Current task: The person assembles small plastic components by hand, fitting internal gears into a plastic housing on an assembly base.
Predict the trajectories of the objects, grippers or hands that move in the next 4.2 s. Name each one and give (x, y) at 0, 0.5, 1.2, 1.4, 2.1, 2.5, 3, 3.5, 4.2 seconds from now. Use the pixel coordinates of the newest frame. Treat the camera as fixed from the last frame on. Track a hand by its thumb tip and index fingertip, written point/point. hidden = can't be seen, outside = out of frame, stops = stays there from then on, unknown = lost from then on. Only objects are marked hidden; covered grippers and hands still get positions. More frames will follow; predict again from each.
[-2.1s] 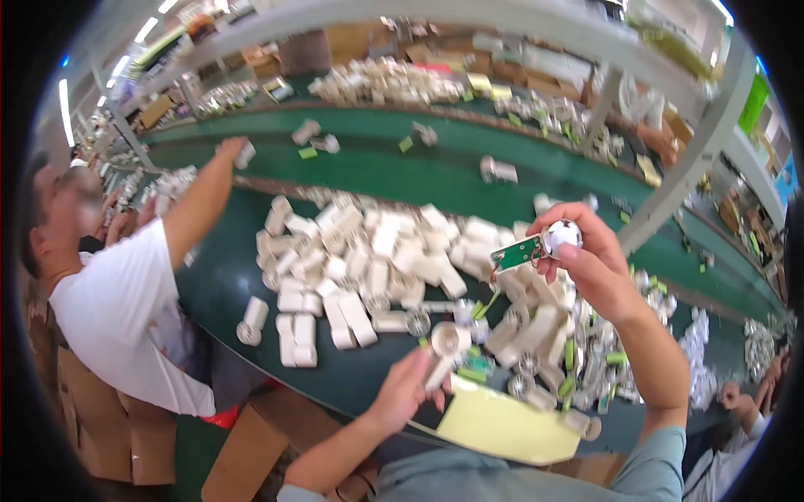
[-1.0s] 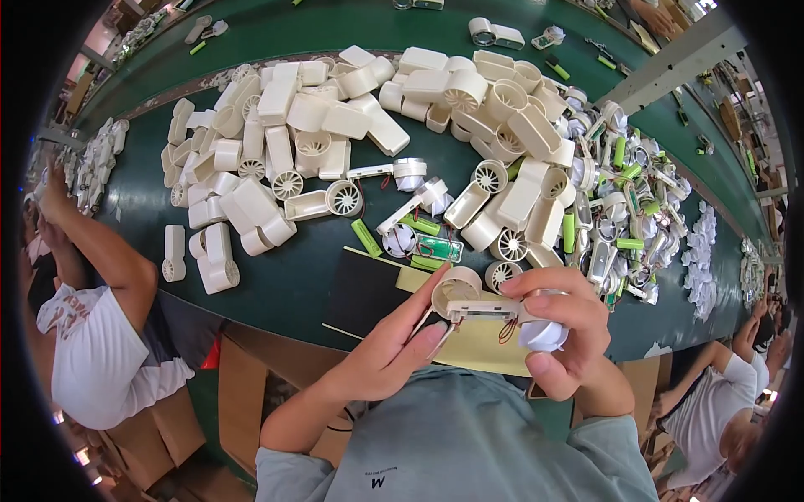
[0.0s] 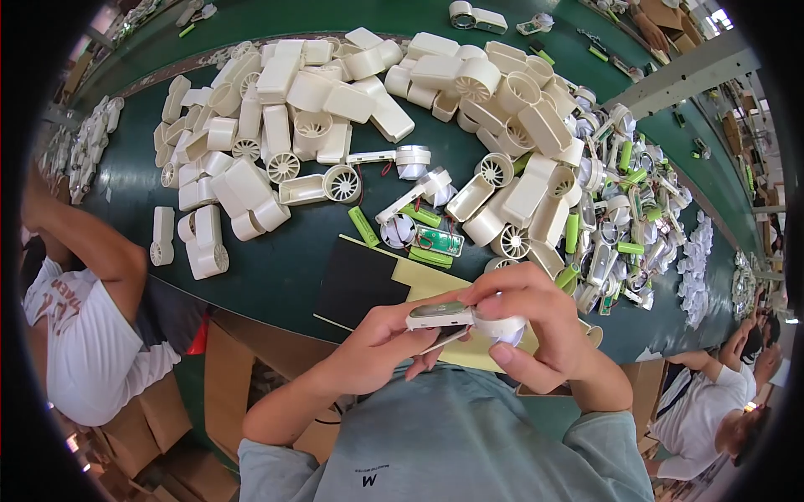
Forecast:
cream plastic fan housing: (442, 334) (440, 329) (433, 322) (432, 320) (464, 322) (464, 337) (473, 336) (489, 329) (512, 352)
fan motor and circuit assembly with battery: (465, 318) (455, 311) (452, 306) (452, 303) (473, 337) (431, 363) (498, 338) (479, 298) (491, 316)
left hand: (444, 343)/(465, 297) (454, 345)/(454, 310) (446, 333)/(443, 292) (445, 331)/(443, 286) (475, 349)/(471, 299) (480, 353)/(468, 304) (471, 356)/(463, 302) (478, 334)/(472, 303) (489, 355)/(478, 315)
right hand: (496, 352)/(480, 314) (489, 326)/(476, 309) (487, 317)/(463, 292) (489, 316)/(465, 288) (511, 263)/(483, 283) (512, 273)/(484, 295) (528, 284)/(482, 298) (543, 306)/(505, 291) (566, 310)/(520, 305)

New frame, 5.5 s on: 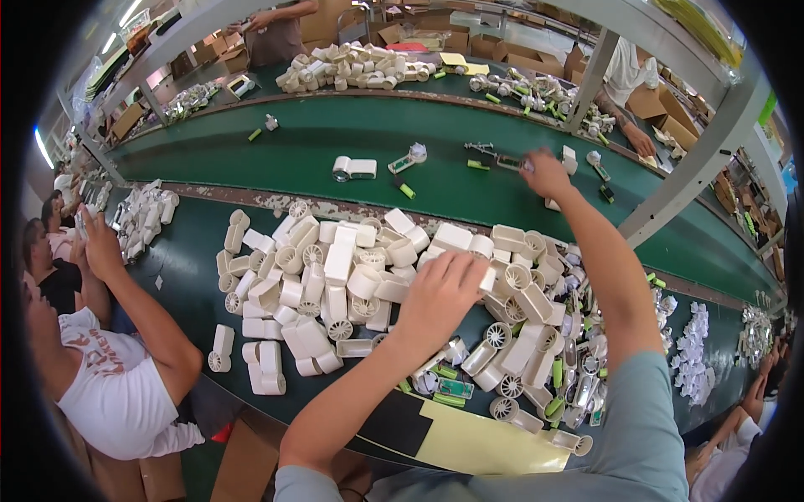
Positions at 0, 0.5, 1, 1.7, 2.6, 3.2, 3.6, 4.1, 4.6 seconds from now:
cream plastic fan housing: (477, 276) (452, 406) (455, 444) (446, 441) (445, 456) (438, 451) stops
fan motor and circuit assembly with battery: (513, 163) (591, 369) (486, 457) (484, 426) (448, 452) (441, 444) (442, 447) (442, 439) (445, 445)
left hand: (478, 296)/(486, 261) (463, 405)/(458, 368) (442, 408)/(483, 404) (462, 451)/(472, 408) (457, 454)/(476, 420) (461, 458)/(461, 427) (457, 459)/(467, 442) (453, 453)/(457, 432) (456, 457)/(460, 430)
right hand: (527, 172)/(528, 156) (609, 341)/(612, 293) (521, 454)/(518, 447) (527, 421)/(516, 421) (490, 457)/(471, 428) (483, 450)/(466, 441) (477, 455)/(461, 441) (482, 444)/(466, 431) (488, 449)/(467, 440)

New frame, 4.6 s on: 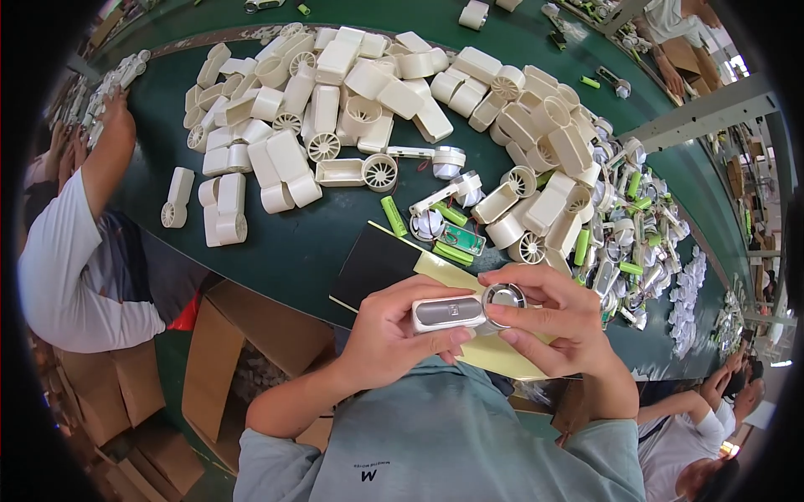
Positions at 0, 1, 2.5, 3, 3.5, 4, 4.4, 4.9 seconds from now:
cream plastic fan housing: (462, 320) (498, 323) hidden hidden (585, 54) stops
fan motor and circuit assembly with battery: (469, 310) (504, 338) hidden hidden hidden hidden hidden hidden
cream plastic fan housing: hidden hidden hidden (459, 88) (461, 153) (493, 302) (467, 301) (465, 286)
fan motor and circuit assembly with battery: (613, 82) (613, 82) (560, 51) (572, 29) (646, 209) (567, 271) (572, 282) (567, 290)
left hand: (466, 336)/(472, 299) (495, 346)/(489, 292) (475, 155)/(481, 104) (483, 130)/(484, 101) (438, 179)/(433, 150) (460, 329)/(472, 281) (441, 326)/(448, 280) (452, 279)/(470, 254)
right hand: (507, 329)/(488, 309) (536, 281)/(499, 288) (584, 69)/(597, 59) (577, 38)/(577, 29) (681, 211)/(645, 193) (586, 307)/(567, 266) (591, 308)/(575, 277) (585, 320)/(564, 286)

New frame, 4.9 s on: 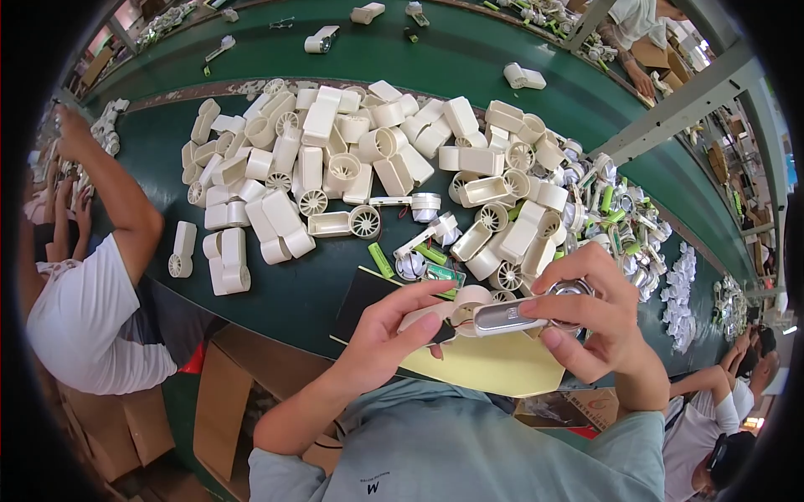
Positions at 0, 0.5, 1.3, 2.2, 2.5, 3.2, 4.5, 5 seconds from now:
cream plastic fan housing: (446, 316) (442, 316) (449, 341) (442, 323) (463, 322) (465, 321) (553, 82) (553, 82)
fan motor and circuit assembly with battery: (530, 312) (525, 313) (457, 326) (449, 313) (466, 344) (430, 351) (555, 75) (555, 75)
left hand: (433, 312)/(449, 288) (445, 327)/(454, 300) (450, 342)/(473, 305) (446, 334)/(451, 292) (474, 346)/(460, 291) (478, 339)/(467, 294) (427, 228)/(421, 192) (489, 205)/(475, 182)
right hand: (551, 336)/(527, 309) (546, 331)/(526, 309) (480, 345)/(469, 312) (487, 325)/(470, 303) (496, 274)/(479, 286) (495, 266)/(485, 287) (544, 114)/(544, 107) (501, 334)/(502, 326)

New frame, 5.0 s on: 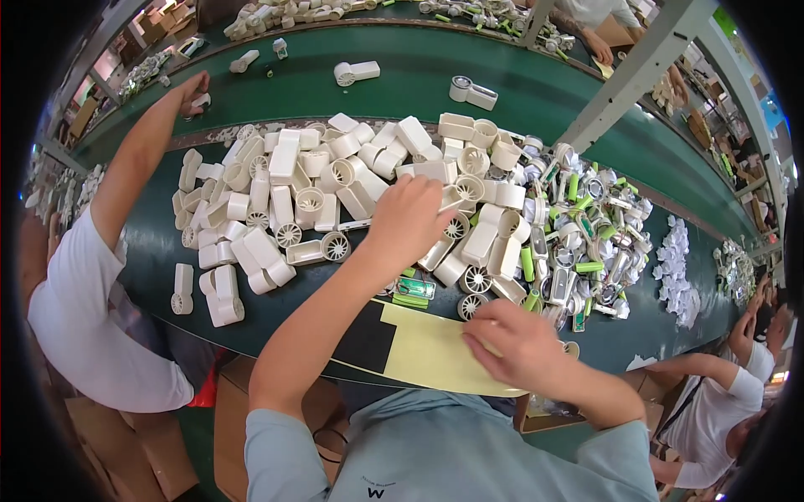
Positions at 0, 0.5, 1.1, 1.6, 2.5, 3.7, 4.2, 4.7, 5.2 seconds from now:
cream plastic fan housing: (457, 195) (309, 270) (327, 266) (388, 360) (395, 322) (372, 381) (339, 307) (355, 309) (360, 316)
fan motor and circuit assembly with battery: hidden (407, 243) (321, 328) (375, 325) (428, 381) (397, 340) (291, 313) (310, 302) (323, 303)
small black foam pad: hidden hidden hidden hidden hidden hidden (388, 336) (419, 351) (434, 356)
left hand: (453, 216)/(438, 196) (351, 284)/(345, 280) (302, 287)/(320, 268) (380, 331)/(416, 322) (354, 314)/(398, 305) (366, 381)/(388, 372) (338, 311)/(352, 302) (354, 315)/(364, 301) (354, 334)/(353, 294)
right hand: (476, 336)/(474, 328) (371, 291)/(372, 264) (366, 351)/(358, 330) (416, 358)/(404, 324) (466, 399)/(446, 380) (424, 350)/(427, 308) (396, 351)/(393, 324) (432, 355)/(424, 339) (447, 365)/(441, 347)

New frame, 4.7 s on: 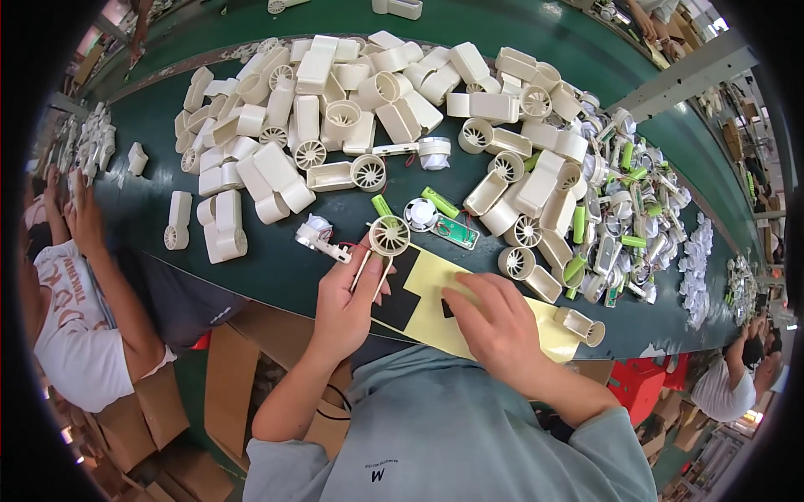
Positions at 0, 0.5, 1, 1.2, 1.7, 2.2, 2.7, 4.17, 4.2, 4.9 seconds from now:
cream plastic fan housing: (381, 251) (388, 260) (427, 300) (430, 300) (445, 316) (437, 345) (437, 312) (485, 288) (488, 287) (501, 300)
fan motor and circuit assembly with battery: (323, 238) (338, 241) (392, 265) (398, 266) (440, 277) (487, 295) (446, 295) (489, 317) (492, 314) (508, 328)
small black foam pad: (448, 307) (467, 316) (413, 332) (418, 331) (431, 327) (415, 349) hidden hidden hidden hidden
left hand: (378, 258)/(390, 242) (378, 281)/(379, 233) (437, 340)/(435, 267) (423, 340)/(436, 267) (412, 339)/(452, 280) (445, 383)/(442, 325) (458, 327)/(453, 304) (495, 324)/(470, 246) (495, 322)/(469, 245) (509, 330)/(486, 271)
right hand: (461, 313)/(457, 294) (478, 327)/(477, 306) (457, 339)/(442, 323) (465, 341)/(447, 324) (498, 303)/(475, 274) (519, 272)/(494, 248) (472, 307)/(470, 270) (534, 258)/(504, 248) (537, 257)/(506, 247) (556, 246)/(516, 260)

